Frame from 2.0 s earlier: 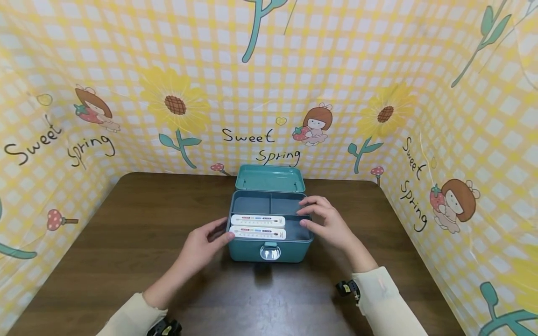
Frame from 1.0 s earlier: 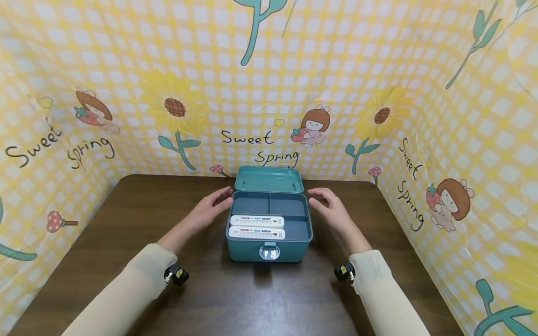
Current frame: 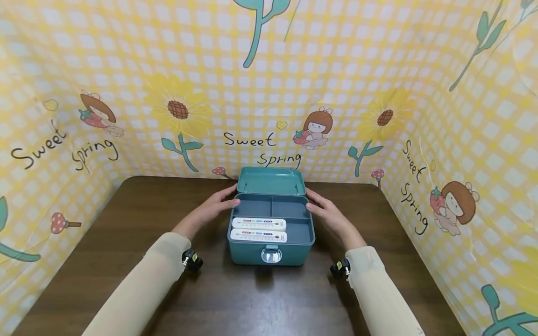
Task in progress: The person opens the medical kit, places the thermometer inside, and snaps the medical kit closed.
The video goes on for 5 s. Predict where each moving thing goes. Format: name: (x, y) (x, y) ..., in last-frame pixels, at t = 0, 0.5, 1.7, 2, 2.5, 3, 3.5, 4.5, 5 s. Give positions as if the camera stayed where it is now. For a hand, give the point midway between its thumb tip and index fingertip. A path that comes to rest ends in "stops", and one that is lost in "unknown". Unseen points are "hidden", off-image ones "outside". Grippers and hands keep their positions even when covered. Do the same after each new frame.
right hand: (295, 195) (296, 194) (300, 199) (303, 199) (306, 201) (304, 204) (302, 209) (300, 216) (300, 215)

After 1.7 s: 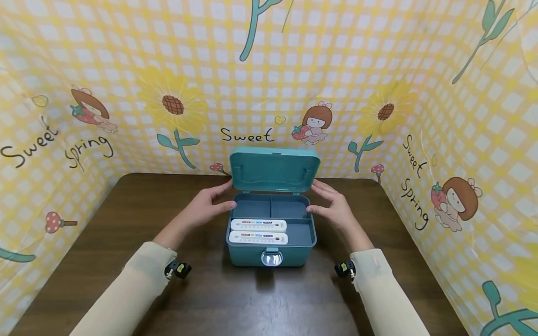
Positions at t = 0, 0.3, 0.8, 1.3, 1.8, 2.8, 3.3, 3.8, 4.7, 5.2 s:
teal plastic medical kit box: (272, 222) (271, 222) (271, 224) (272, 225) (272, 226) (271, 218) (271, 215) stops
left hand: (228, 190) (226, 194) (223, 193) (225, 194) (224, 204) (226, 209) (228, 210) (228, 210) (232, 211) (235, 212)
right hand: (299, 196) (302, 196) (305, 198) (303, 201) (301, 207) (299, 214) (299, 213) (299, 213) (302, 213) (307, 216)

